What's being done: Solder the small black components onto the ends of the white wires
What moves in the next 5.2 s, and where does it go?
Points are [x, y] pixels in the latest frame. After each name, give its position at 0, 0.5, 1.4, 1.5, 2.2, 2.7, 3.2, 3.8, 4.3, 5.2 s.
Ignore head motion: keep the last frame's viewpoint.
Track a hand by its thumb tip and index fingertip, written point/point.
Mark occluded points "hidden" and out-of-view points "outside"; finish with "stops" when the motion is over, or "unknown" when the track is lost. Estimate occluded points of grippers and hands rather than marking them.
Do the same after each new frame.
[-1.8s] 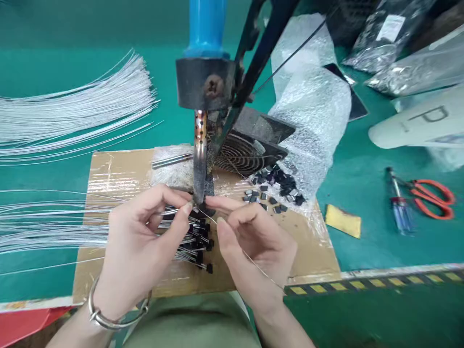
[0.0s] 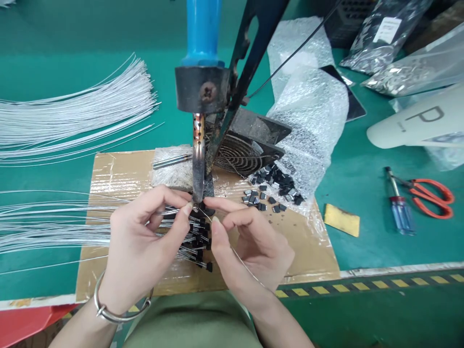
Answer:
thin silver solder wire: [238, 256] [237, 258] [234, 258] [234, 258] [234, 258] [234, 258] [231, 260] stops
right hand: [212, 225]/[216, 238] [213, 225]/[215, 238] [211, 226]/[215, 238] [210, 224]/[214, 237] [209, 224]/[212, 235] [210, 225]/[213, 237] [209, 223]/[208, 232] [208, 223]/[207, 233] [209, 222]/[206, 231] [209, 222]/[204, 230]

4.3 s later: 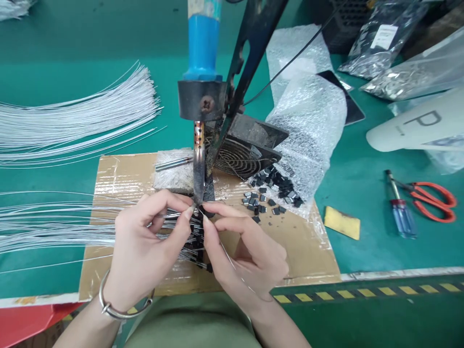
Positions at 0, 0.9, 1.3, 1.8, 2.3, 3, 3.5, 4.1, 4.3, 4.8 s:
thin silver solder wire: [230, 260] [229, 259] [229, 259] [311, 231] [304, 223] [321, 233] [250, 268] [241, 268] [239, 267] [245, 253]
pair of white wires: [93, 209] [92, 206] [91, 207] [74, 209] hidden hidden hidden hidden hidden hidden
pair of white wires: hidden hidden hidden hidden [45, 166] outside [88, 236] [91, 228] [93, 228] [95, 226]
left hand: [188, 213]/[191, 219] [188, 214]/[192, 220] [188, 213]/[191, 221] [160, 214]/[164, 205] [128, 141]/[123, 145] [100, 195]/[97, 197] [166, 242]/[162, 256] [178, 249]/[180, 252] [193, 243]/[194, 254] [193, 237]/[189, 246]
right hand: [209, 222]/[207, 231] [209, 222]/[205, 230] [209, 223]/[205, 231] [328, 218]/[289, 207] [325, 212]/[285, 204] [342, 222]/[296, 212] [200, 247]/[203, 256] [198, 247]/[201, 261] [204, 245]/[202, 257] [226, 229]/[213, 230]

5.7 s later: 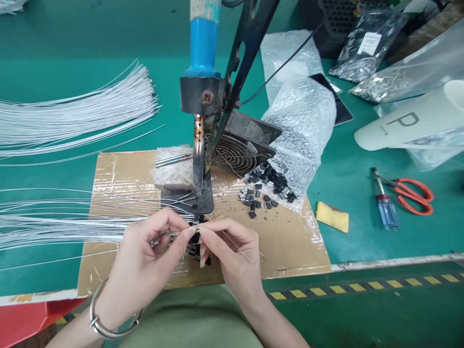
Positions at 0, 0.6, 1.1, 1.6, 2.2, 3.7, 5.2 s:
thin silver solder wire: [238, 247] [239, 245] [239, 247] [237, 247] [239, 248] [284, 262] [269, 246]
small black component: hidden hidden hidden hidden hidden [259, 207] [230, 212]
left hand: [190, 231]/[188, 241] [190, 234]/[187, 246] [187, 229]/[187, 239] [185, 225]/[184, 233] [185, 230]/[186, 236] [184, 225]/[185, 226] [181, 222]/[181, 225]
right hand: [200, 231]/[199, 232] [202, 234]/[200, 237] [204, 228]/[202, 233] [203, 227]/[196, 225] [201, 229]/[199, 231] [260, 211]/[257, 215] [231, 218]/[225, 214]

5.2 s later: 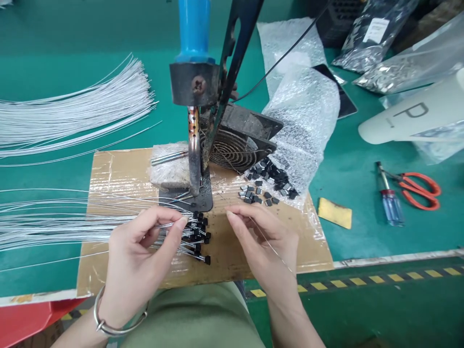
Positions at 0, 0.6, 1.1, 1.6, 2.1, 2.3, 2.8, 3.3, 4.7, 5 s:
thin silver solder wire: [270, 245] [243, 243] [240, 242] [234, 237] [238, 252] [238, 248] [240, 244] [239, 242] [239, 245] [239, 246]
pair of white wires: [87, 218] [93, 221] [94, 220] [93, 211] [94, 207] [93, 205] [94, 201] [94, 200] [90, 201] [88, 202]
small black component: [229, 210] [196, 218] [194, 218] [193, 210] [195, 206] [195, 202] stops
left hand: [179, 221]/[179, 225] [188, 225]/[190, 232] [188, 226]/[192, 232] [187, 217]/[189, 224] [189, 211]/[189, 216] [187, 208]/[187, 212] [188, 203]/[189, 206] [188, 202]/[191, 203] [187, 202]/[189, 205] [186, 203]/[188, 207]
right hand: [230, 216]/[224, 212] [198, 217]/[198, 219] [198, 218]/[196, 221] [230, 223]/[223, 202] [213, 222]/[219, 237] [212, 221]/[218, 233] [211, 216]/[217, 228] [210, 215]/[216, 227] stops

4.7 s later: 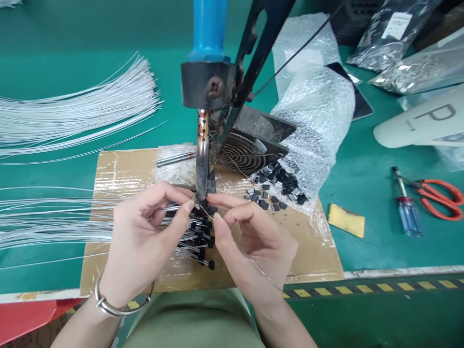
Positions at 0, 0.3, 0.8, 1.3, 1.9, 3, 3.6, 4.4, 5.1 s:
thin silver solder wire: [246, 254] [247, 255] [246, 255] [246, 255] [245, 254] [244, 256] [241, 258] stops
right hand: [215, 220]/[219, 234] [215, 219]/[219, 233] [214, 219]/[216, 231] [214, 219]/[216, 230] [214, 218]/[216, 231] [213, 220]/[215, 232] [212, 220]/[213, 229] [211, 219]/[210, 227] [211, 218]/[208, 225]

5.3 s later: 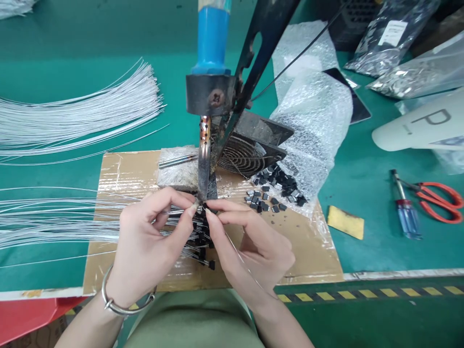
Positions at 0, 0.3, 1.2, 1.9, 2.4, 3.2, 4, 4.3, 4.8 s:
thin silver solder wire: [238, 255] [239, 255] [311, 249] [335, 255] [323, 256] [247, 283] [235, 297] [232, 299] [242, 280]
pair of white wires: hidden hidden [51, 163] [5, 184] [32, 198] [71, 231] [74, 229] [72, 228] [81, 227]
left hand: [192, 209]/[193, 216] [192, 209]/[193, 217] [136, 141]/[131, 138] [119, 176]/[115, 175] [150, 190]/[154, 188] [145, 255]/[160, 256] [169, 253]/[168, 266] [170, 256]/[171, 266] [180, 256]/[176, 273]
right hand: [212, 218]/[208, 224] [213, 219]/[209, 226] [281, 201]/[283, 211] [327, 209]/[307, 214] [310, 212]/[295, 220] [204, 243]/[205, 274] [206, 264]/[195, 272] [203, 269]/[197, 280] [200, 257]/[207, 271]

